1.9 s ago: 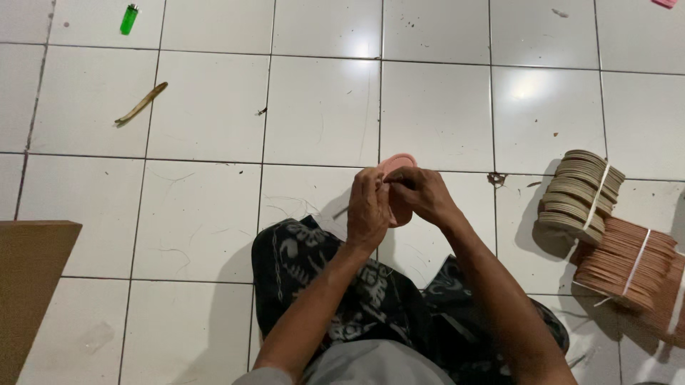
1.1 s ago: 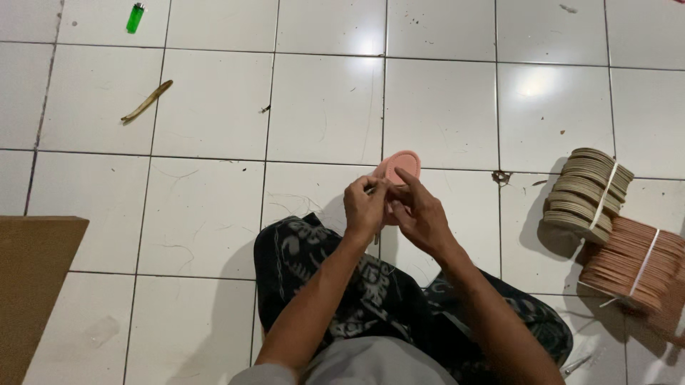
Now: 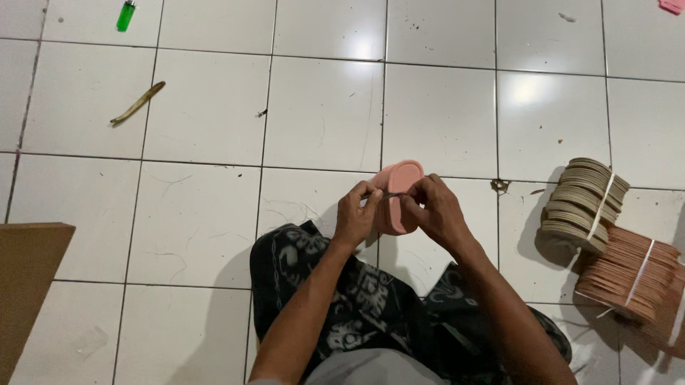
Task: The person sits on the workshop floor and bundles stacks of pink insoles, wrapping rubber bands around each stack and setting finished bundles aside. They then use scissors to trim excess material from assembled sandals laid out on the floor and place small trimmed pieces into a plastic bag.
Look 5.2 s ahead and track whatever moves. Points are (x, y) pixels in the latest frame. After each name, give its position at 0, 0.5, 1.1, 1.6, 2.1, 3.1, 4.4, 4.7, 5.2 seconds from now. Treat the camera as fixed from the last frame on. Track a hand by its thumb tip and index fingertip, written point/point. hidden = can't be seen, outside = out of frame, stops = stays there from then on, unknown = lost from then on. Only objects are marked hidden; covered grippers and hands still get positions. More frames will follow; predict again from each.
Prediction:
bundle of pink insoles: (399, 197) (396, 197) (398, 199) (398, 203) (375, 196) (396, 212) (411, 195) (422, 190) (411, 199)
left hand: (380, 191)/(375, 194) (377, 188)/(374, 192) (371, 186)/(372, 197) (377, 175)/(375, 191) (392, 196)/(358, 175) (377, 203)/(359, 173) (385, 214)/(377, 178) (387, 201)/(379, 185) (373, 215)/(383, 177)
right hand: (405, 198)/(414, 196) (403, 200)/(404, 195) (407, 209)/(407, 208) (408, 213)/(415, 211) (396, 214)/(398, 200) (418, 212)/(442, 188) (393, 177)/(411, 143) (366, 170)/(383, 136) (450, 186)/(457, 179)

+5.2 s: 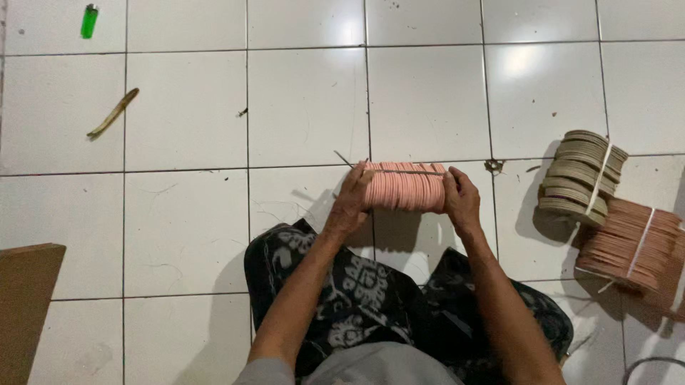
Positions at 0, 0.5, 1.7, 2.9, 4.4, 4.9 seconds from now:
bundle of pink insoles: (405, 187) (395, 199) (385, 244) (653, 255) hidden hidden
red and yellow scissors: (556, 368) (556, 368) (556, 368) (556, 368) (502, 143) outside
left hand: (368, 206)/(373, 167) (371, 198)/(349, 175) (356, 235)/(355, 220) (371, 219)/(367, 214) (407, 282)/(429, 290) unknown
right hand: (443, 171)/(450, 162) (417, 199)/(448, 181) (414, 257)/(417, 230) outside/(666, 299) (503, 145)/(520, 158) (576, 43)/(592, 52)

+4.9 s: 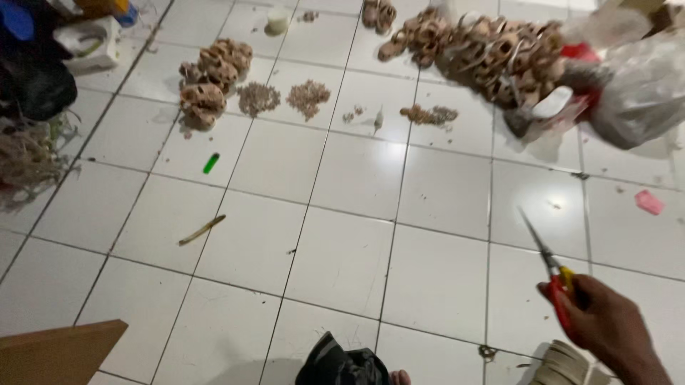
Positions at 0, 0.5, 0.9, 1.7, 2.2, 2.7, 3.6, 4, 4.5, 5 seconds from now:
red and yellow scissors: (557, 276) outside outside (562, 128) (303, 144) (325, 133) (354, 119) outside outside outside
small white glue bottle: (378, 121) (378, 121) (378, 121) (378, 121) (378, 121) (378, 121) (463, 78) outside outside outside
right hand: (547, 296)/(562, 302) (579, 379)/outside outside outside/(649, 82) (441, 158)/(452, 158) (375, 127)/(394, 117) (453, 76)/(465, 74) outside outside outside

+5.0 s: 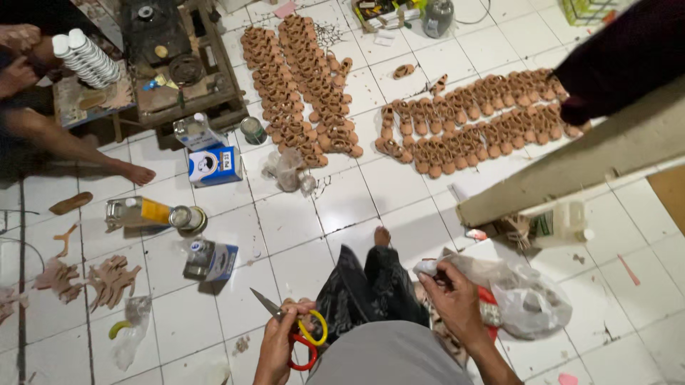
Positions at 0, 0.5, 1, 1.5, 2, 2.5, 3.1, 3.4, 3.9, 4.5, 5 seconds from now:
red and yellow scissors: (298, 327) (374, 19) outside outside outside outside outside outside outside outside outside
small white glue bottle: (427, 267) (383, 113) (361, 22) outside outside outside outside outside outside outside outside
left hand: (293, 306)/(308, 311) (370, 138)/(372, 132) (357, 61)/(359, 62) outside outside outside outside outside outside outside outside
right hand: (421, 277)/(425, 265) (383, 132)/(384, 120) (361, 46)/(364, 41) outside outside outside outside outside outside outside outside

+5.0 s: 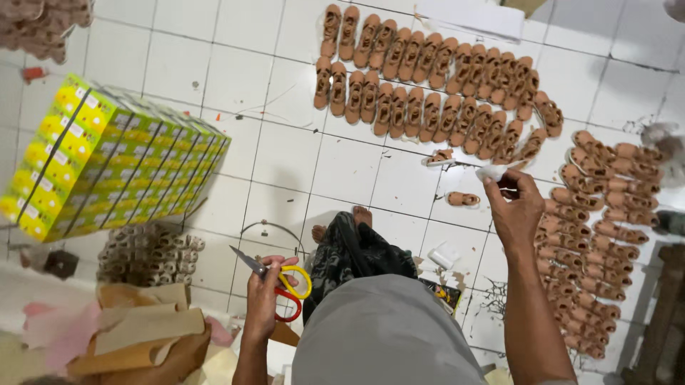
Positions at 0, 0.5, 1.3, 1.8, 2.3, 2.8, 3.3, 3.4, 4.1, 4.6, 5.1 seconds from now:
red and yellow scissors: (278, 282) (274, 238) (307, 194) (356, 167) (363, 156) stops
small white glue bottle: (492, 173) (501, 230) (412, 239) (397, 179) (395, 165) stops
left hand: (275, 260)/(283, 259) (274, 218)/(280, 218) (307, 183)/(307, 186) (357, 162)/(356, 164) (361, 151)/(357, 140) (330, 132)/(329, 126) (380, 195)/(393, 178) (402, 203)/(418, 186) (518, 144)/(525, 128) (675, 109)/(679, 100) outside
right hand: (489, 181)/(502, 175) (493, 233)/(508, 233) (403, 245)/(412, 244) (392, 184)/(398, 183) (390, 168)/(396, 166) (384, 180)/(389, 182) (383, 269)/(388, 267) (392, 285)/(399, 284) (573, 267)/(590, 267) outside outside

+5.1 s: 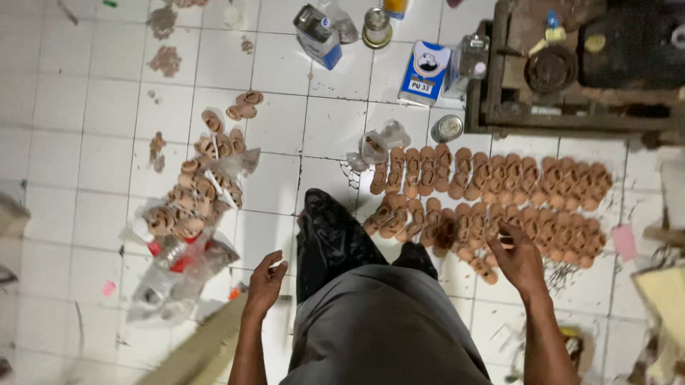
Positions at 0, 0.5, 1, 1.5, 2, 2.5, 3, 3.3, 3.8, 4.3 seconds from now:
clear plastic bag of brown pieces: (381, 142) (381, 142) (374, 152) (359, 146) (368, 150) (465, 237) (548, 309) outside outside outside
clear plastic bag of metal pieces: (356, 163) (356, 163) (396, 140) (386, 146) (375, 217) (351, 372) (345, 371) outside outside outside
left hand: (286, 263)/(281, 250) (297, 154)/(297, 156) (374, 162)/(350, 145) (354, 153)/(350, 143) (352, 152)/(362, 147) (451, 225)/(471, 227) (547, 304)/(564, 310) outside outside outside
right hand: (487, 239)/(500, 224) (400, 196)/(417, 195) (396, 132)/(414, 133) (393, 139)/(400, 138) (390, 233)/(385, 236) outside outside outside outside outside

